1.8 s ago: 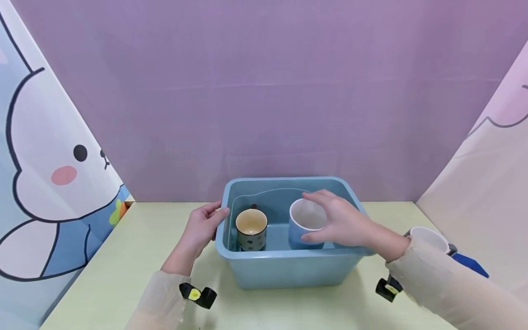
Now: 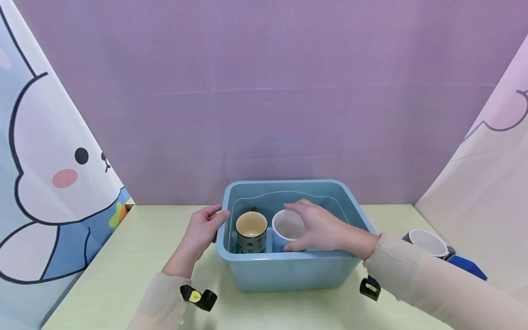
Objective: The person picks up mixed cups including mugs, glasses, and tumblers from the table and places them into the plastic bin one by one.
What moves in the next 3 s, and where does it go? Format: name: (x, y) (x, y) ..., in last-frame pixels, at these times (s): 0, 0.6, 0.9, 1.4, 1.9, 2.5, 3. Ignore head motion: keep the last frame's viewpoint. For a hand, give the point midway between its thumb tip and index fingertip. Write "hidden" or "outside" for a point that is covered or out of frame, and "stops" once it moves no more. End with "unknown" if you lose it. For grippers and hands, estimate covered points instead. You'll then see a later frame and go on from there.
light blue mug with white interior: (289, 231) (283, 233) (280, 234) (278, 236) (276, 237) (269, 239) (267, 241)
right hand: (282, 226) (277, 230) (274, 231) (272, 232) (270, 234) (265, 239) (263, 242)

